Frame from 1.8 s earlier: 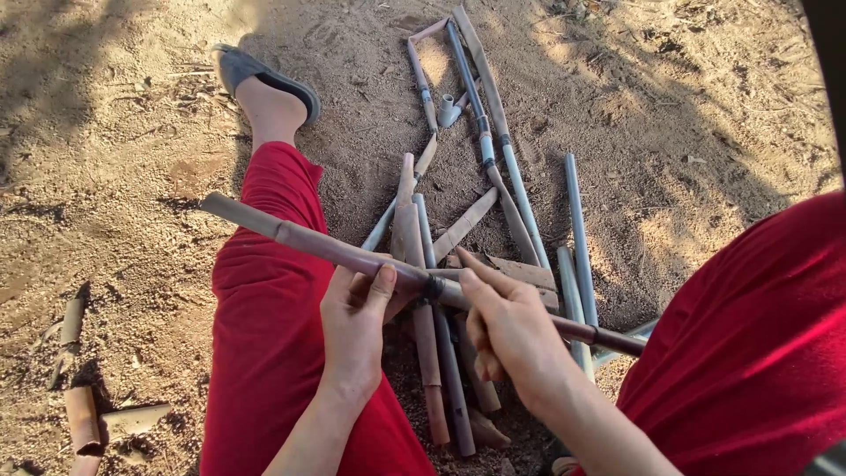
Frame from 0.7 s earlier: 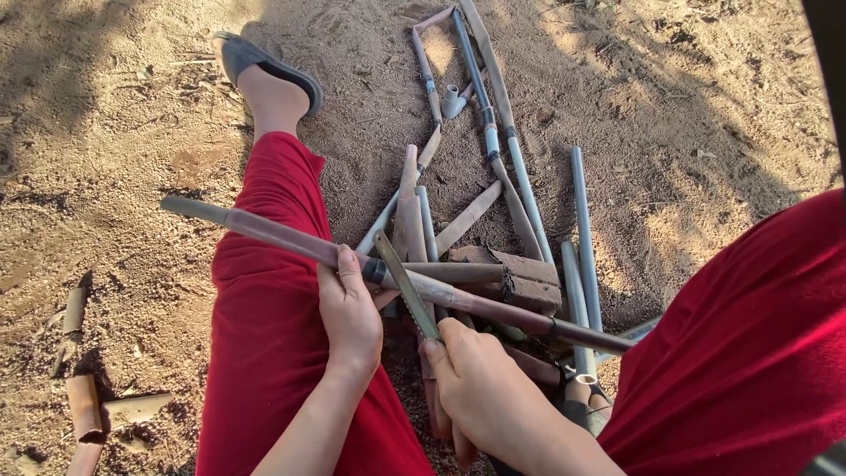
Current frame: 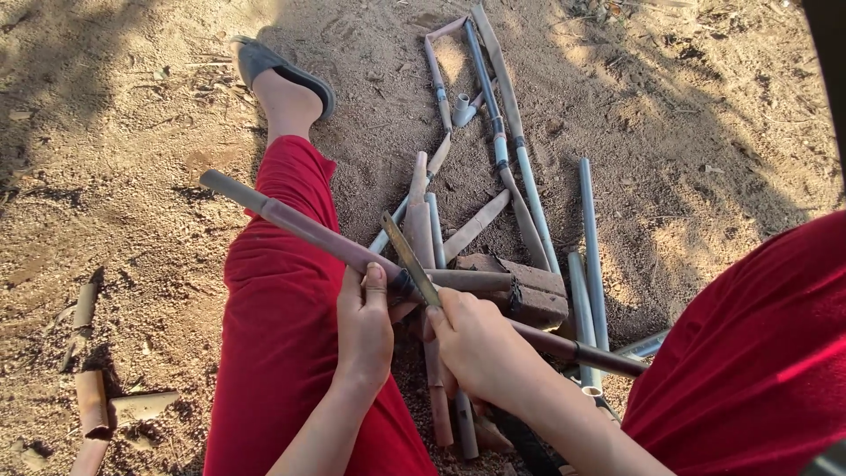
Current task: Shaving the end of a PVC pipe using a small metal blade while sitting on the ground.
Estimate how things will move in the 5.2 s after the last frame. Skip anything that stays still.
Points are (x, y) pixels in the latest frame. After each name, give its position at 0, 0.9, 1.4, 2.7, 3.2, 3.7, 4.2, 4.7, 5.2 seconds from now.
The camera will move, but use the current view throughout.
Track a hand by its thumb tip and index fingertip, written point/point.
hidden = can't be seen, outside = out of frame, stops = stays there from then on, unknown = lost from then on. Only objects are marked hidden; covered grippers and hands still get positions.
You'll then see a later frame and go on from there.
long jointed pink-grey PVC pipe with black binding: (407, 283) (391, 282) (392, 287) (419, 290) (421, 295) (418, 281) stops
thin metal saw blade with dark handle: (444, 317) (426, 323) (423, 321) (456, 318) (457, 321) (481, 305) (440, 306) (439, 322) (443, 321)
left hand: (374, 270)/(391, 265) (354, 265)/(373, 260) (352, 268)/(369, 267) (395, 271)/(402, 274) (395, 274)/(403, 278) (389, 263)/(401, 269) (398, 271)/(408, 260) (387, 266)/(401, 264) (389, 270)/(400, 267)
right hand: (440, 314)/(436, 339) (427, 334)/(435, 349) (421, 329)/(423, 344) (451, 314)/(451, 338) (452, 320)/(452, 346) (481, 281)/(459, 283) (439, 307)/(438, 270) (435, 314)/(432, 277) (441, 311)/(429, 282)

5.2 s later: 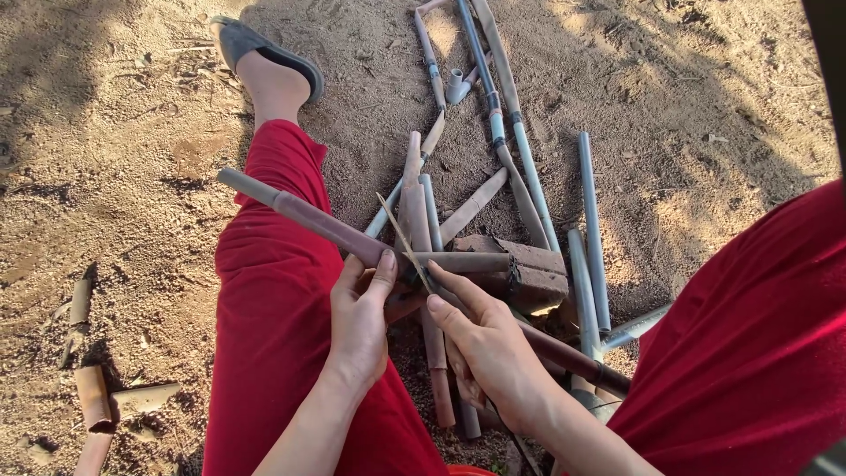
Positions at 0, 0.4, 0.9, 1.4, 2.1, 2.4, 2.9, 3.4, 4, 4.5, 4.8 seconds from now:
thin metal saw blade with dark handle: (442, 309) (442, 312) (443, 315) (461, 317) (449, 315) (441, 314) (462, 315) (447, 314) stops
right hand: (438, 300)/(427, 270) (437, 301)/(423, 276) (437, 301)/(423, 280) (458, 292)/(426, 284) (445, 301)/(427, 276) (441, 306)/(424, 281) (460, 291)/(432, 270) (443, 305)/(432, 273) (437, 316)/(433, 276) (444, 305)/(433, 273) (441, 304)/(433, 272)

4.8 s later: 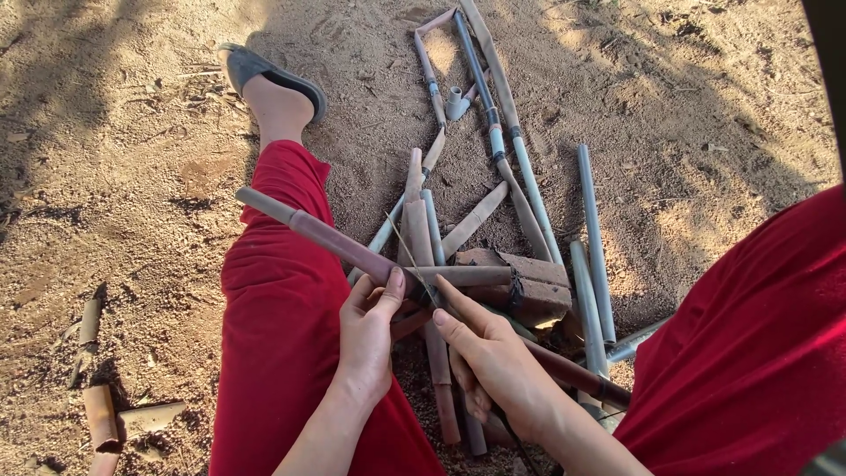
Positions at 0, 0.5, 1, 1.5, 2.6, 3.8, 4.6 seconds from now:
right hand: (443, 314)/(435, 281) (445, 313)/(428, 285) (440, 329)/(429, 292) (458, 302)/(437, 280) (443, 313)/(427, 290) (436, 318)/(450, 281) (434, 319)/(441, 303)

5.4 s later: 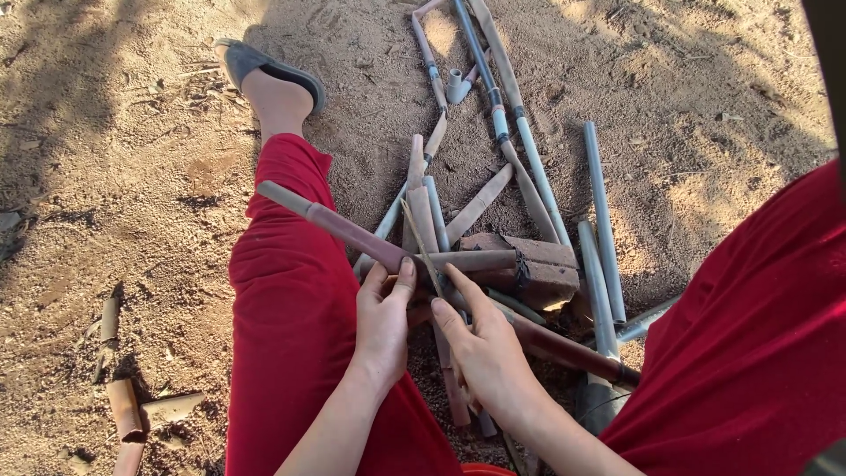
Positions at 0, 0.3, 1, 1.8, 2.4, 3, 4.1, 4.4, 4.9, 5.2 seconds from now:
thin metal saw blade with dark handle: (448, 309) (447, 313) (472, 312) (447, 304) (516, 324) (445, 307) (465, 308) (474, 303) (468, 308) (461, 304)
left hand: (406, 268)/(418, 265) (402, 266)/(414, 263) (397, 261)/(410, 263) (396, 261)/(406, 258) (401, 268)/(415, 270) (399, 264)/(409, 262) (394, 260)/(411, 261) (418, 272)/(420, 260) stops
right hand: (441, 305)/(449, 268) (440, 306)/(440, 268) (474, 280)/(435, 276) (442, 299)/(428, 269) (490, 263)/(483, 238) (438, 302)/(431, 264) (461, 278)/(430, 266) (477, 271)/(441, 257) (460, 297)/(462, 247) (455, 305)/(447, 249)

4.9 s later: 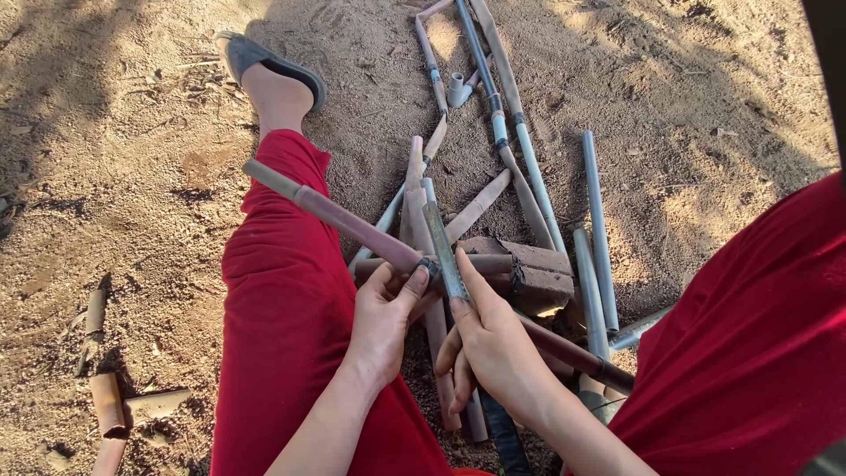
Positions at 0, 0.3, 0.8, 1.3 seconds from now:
left hand: (421, 274)/(426, 258) (415, 273)/(423, 265) (423, 278)/(428, 271) (429, 286)/(433, 283)
right hand: (458, 301)/(461, 250) (453, 309)/(445, 252) stops

